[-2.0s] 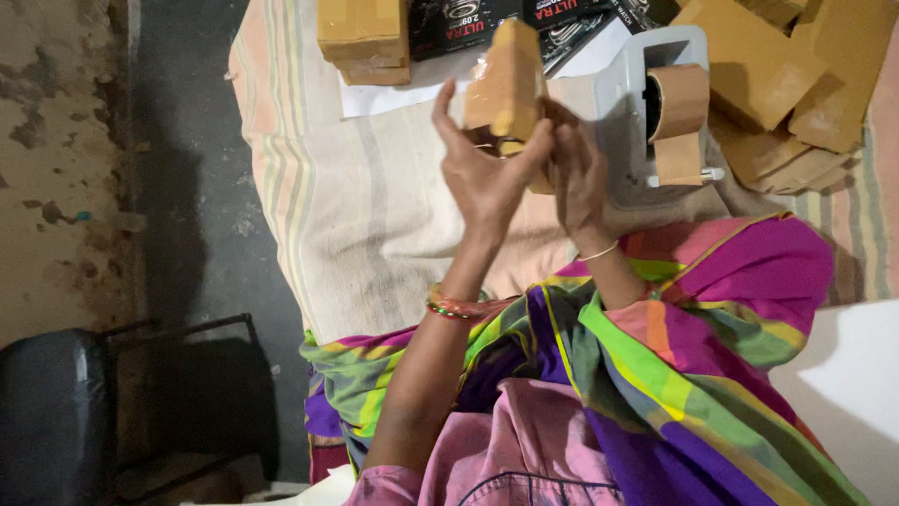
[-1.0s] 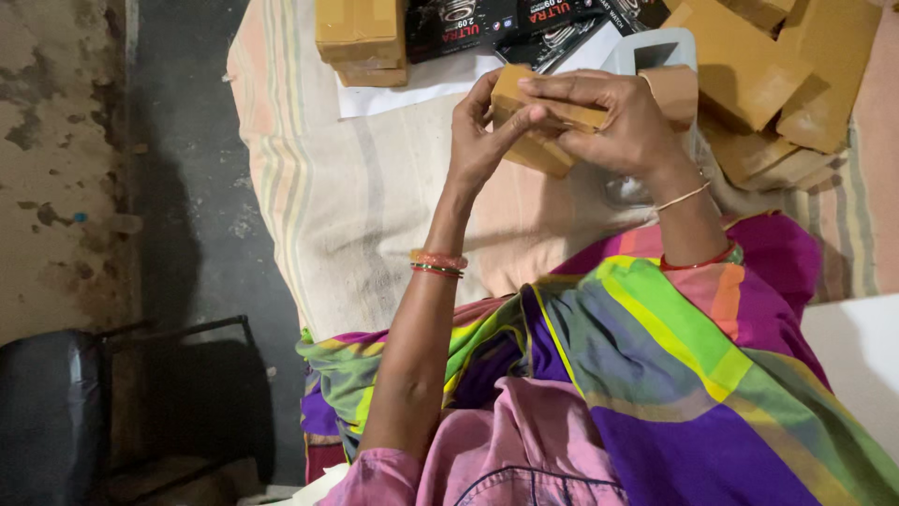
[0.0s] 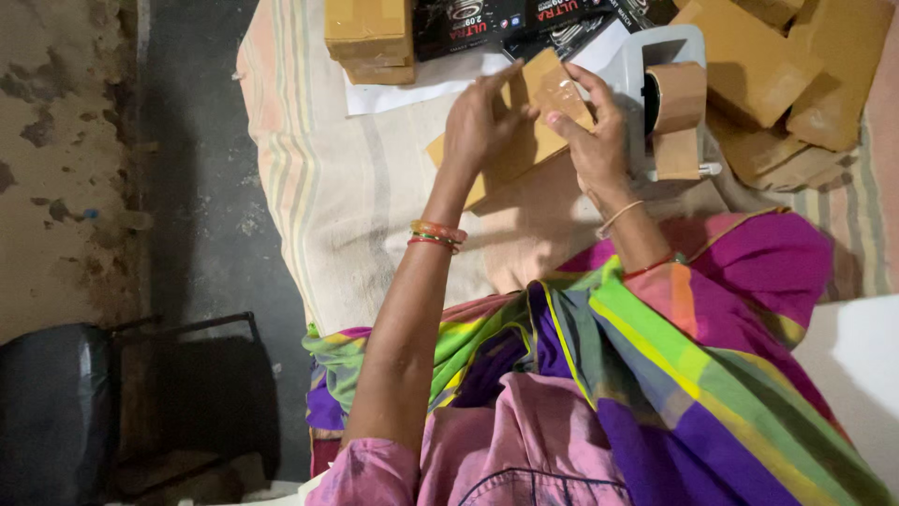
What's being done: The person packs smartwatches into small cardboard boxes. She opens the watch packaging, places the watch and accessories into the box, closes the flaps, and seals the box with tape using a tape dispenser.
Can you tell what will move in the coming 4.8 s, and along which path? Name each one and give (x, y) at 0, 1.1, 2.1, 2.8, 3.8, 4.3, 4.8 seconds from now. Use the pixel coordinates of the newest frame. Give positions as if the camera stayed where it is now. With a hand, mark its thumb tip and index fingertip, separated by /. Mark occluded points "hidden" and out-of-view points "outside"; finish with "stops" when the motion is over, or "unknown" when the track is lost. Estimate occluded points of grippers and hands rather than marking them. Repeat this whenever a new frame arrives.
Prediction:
taped brown cardboard box: (513, 129) (506, 141) (510, 139) (512, 149) (513, 149) (501, 133) (490, 141)
left hand: (529, 115)/(514, 66) (546, 186)/(549, 126) (544, 183)/(547, 132) (508, 143)/(467, 110) (469, 153)/(440, 134) (438, 199)/(458, 154) (499, 130)/(454, 86)
right hand: (549, 118)/(567, 68) (559, 179)/(553, 150) (558, 168)/(557, 129) (525, 109)/(528, 72) (546, 72)/(561, 85) (568, 110)/(576, 106) (503, 114)/(512, 70)

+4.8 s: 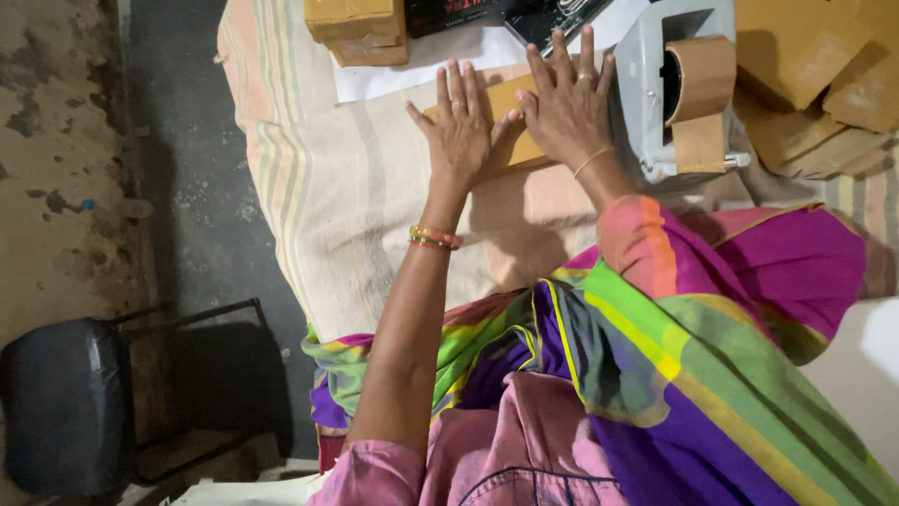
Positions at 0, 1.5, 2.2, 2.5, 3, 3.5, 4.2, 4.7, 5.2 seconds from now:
taped brown cardboard box: (506, 126) (511, 134) (511, 138) (509, 133) (514, 140) (519, 141) (515, 134) (506, 142) (221, 99)
left hand: (515, 113)/(466, 65) (462, 133)/(451, 145) (480, 145)/(453, 138) (492, 122)/(428, 90) (507, 93)/(461, 66) (502, 85)/(446, 56) (467, 105)/(400, 102) (465, 151)/(453, 170) (220, 144)/(208, 161)
right hand: (521, 96)/(531, 46) (584, 110)/(586, 95) (561, 122)/(586, 96) (539, 100)/(558, 51) (529, 62)/(560, 25) (543, 62)/(566, 42) (551, 96)/(577, 60) (570, 126)/(601, 87) (582, 122)/(601, 96)

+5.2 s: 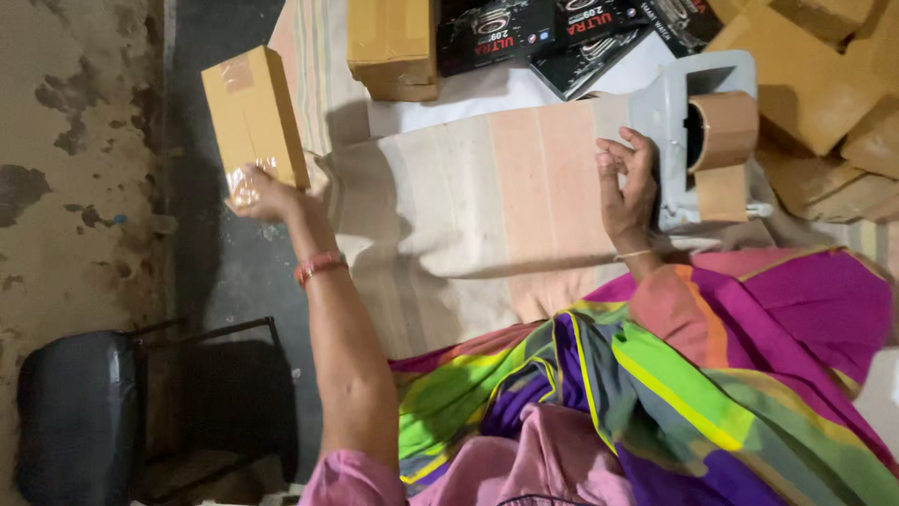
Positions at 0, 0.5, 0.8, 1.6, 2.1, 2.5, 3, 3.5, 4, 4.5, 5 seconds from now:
taped brown cardboard box: (254, 124) (322, 46) (332, 52) (320, 49) stops
black smartwatch box lid: (492, 31) (492, 31) (492, 31) (510, 30) (527, 54) (542, 143) stops
left hand: (251, 167)/(238, 182) (330, 85)/(298, 87) (334, 79)/(306, 82) (505, 45)/(508, 60) (511, 65)/(515, 66) (509, 144)/(519, 151) (518, 151)/(520, 129) (520, 153)/(525, 134) stops
right hand: (604, 158)/(623, 133) (584, 174)/(596, 154) (576, 174)/(587, 151) (573, 172)/(585, 147) (578, 153)/(589, 132) (528, 186)/(568, 122) (542, 185)/(555, 122) stops

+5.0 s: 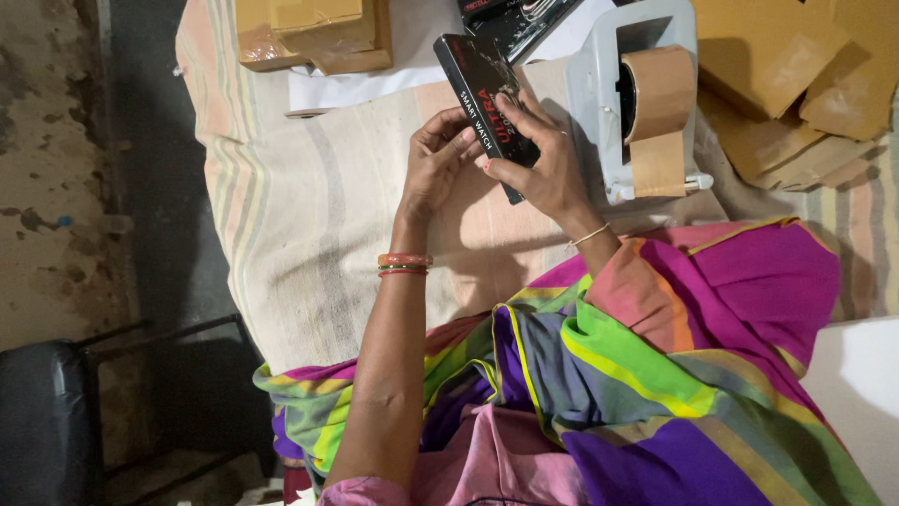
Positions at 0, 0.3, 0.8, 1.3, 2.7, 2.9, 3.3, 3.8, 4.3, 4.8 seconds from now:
black smartwatch box lid: (489, 115) (490, 113) (494, 111) (495, 119) (523, 194) stops
white tray with smartwatch and orange strap: hidden hidden (478, 130) (479, 140) (489, 98) (508, 94) (468, 117) (482, 97) (471, 98) (467, 103)
left hand: (470, 133)/(473, 113) (470, 130)/(471, 108) (467, 133)/(458, 91) (454, 131)/(455, 91) (436, 86)/(416, 60) (447, 79)/(447, 46) (435, 102)/(477, 52) (460, 118)/(400, 77) (472, 147)/(470, 129) (455, 154)/(463, 132)
right hand: (492, 170)/(501, 98) (492, 168)/(502, 99) (496, 162)/(506, 100) (495, 168)/(503, 104) (558, 119)/(540, 101) (535, 128)/(527, 108) (463, 195)/(472, 131) (588, 100)/(522, 91) (507, 148)/(537, 117) (497, 152)/(513, 135)

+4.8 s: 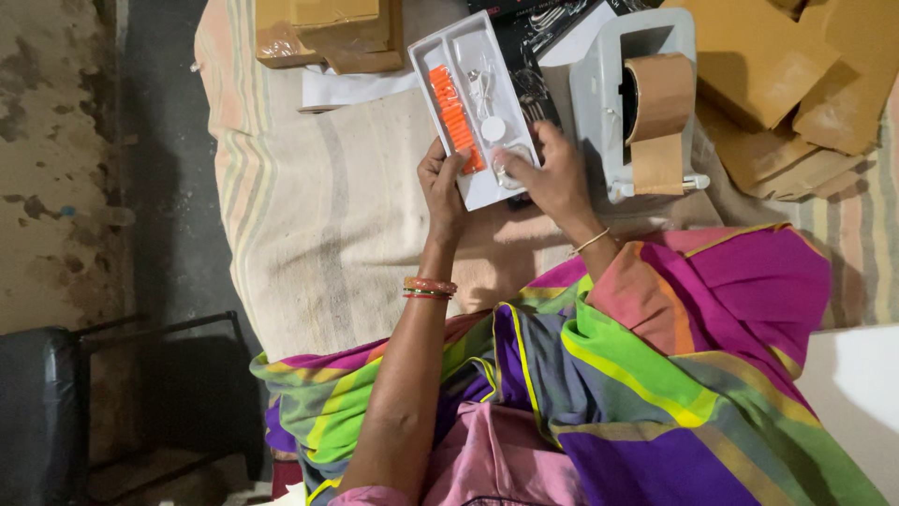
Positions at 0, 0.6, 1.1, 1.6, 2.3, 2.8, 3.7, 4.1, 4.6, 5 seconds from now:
black smartwatch box lid: (534, 110) (534, 110) (534, 110) (515, 127) (510, 87) (484, 118) (470, 130) (465, 140) (494, 94) (482, 123)
white tray with smartwatch and orange strap: (475, 110) (517, 144) (471, 116) (422, 109) (471, 124) (456, 134) (451, 147) (460, 137) (471, 124) (481, 113)
left hand: (462, 157)/(469, 138) (481, 176)/(495, 166) (453, 158)/(465, 146) (418, 144)/(427, 144) (453, 146)/(455, 162) (455, 141)/(469, 159) (438, 134)/(444, 111) (445, 139)/(436, 118) (455, 142)/(429, 108) (432, 136)/(441, 132)
right hand: (501, 155)/(517, 141) (528, 109)/(532, 113) (541, 104)/(550, 94) (521, 144)/(546, 92) (511, 152)/(529, 89) (477, 178)/(501, 110) (486, 209)/(466, 129) (469, 182)/(492, 107) (512, 138)/(530, 122) (499, 151)/(482, 133)

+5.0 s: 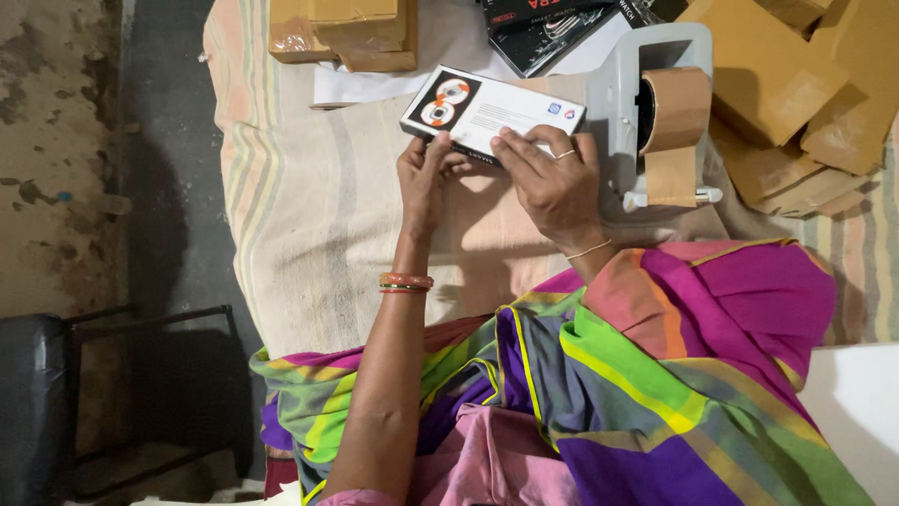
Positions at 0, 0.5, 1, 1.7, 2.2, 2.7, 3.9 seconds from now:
black smartwatch box lid: (493, 126) (475, 115) (472, 114) (487, 124) stops
white tray with smartwatch and orange strap: (493, 117) (475, 112) hidden hidden hidden hidden hidden
brown cardboard box with loose flaps: (766, 67) (766, 67) (766, 67) (766, 67) (732, 43) outside (454, 119)
left hand: (442, 138)/(451, 134) (435, 144)/(427, 121) (454, 133)/(426, 118) (461, 130)/(431, 114) (471, 128)/(443, 112) (461, 129)/(437, 116) (410, 152)/(381, 124)
right hand: (511, 156)/(494, 138) (516, 160)/(500, 125) (522, 140)/(523, 131) (801, 52)/(807, 50) (755, 85)/(769, 82) outside (535, 154)/(533, 114)

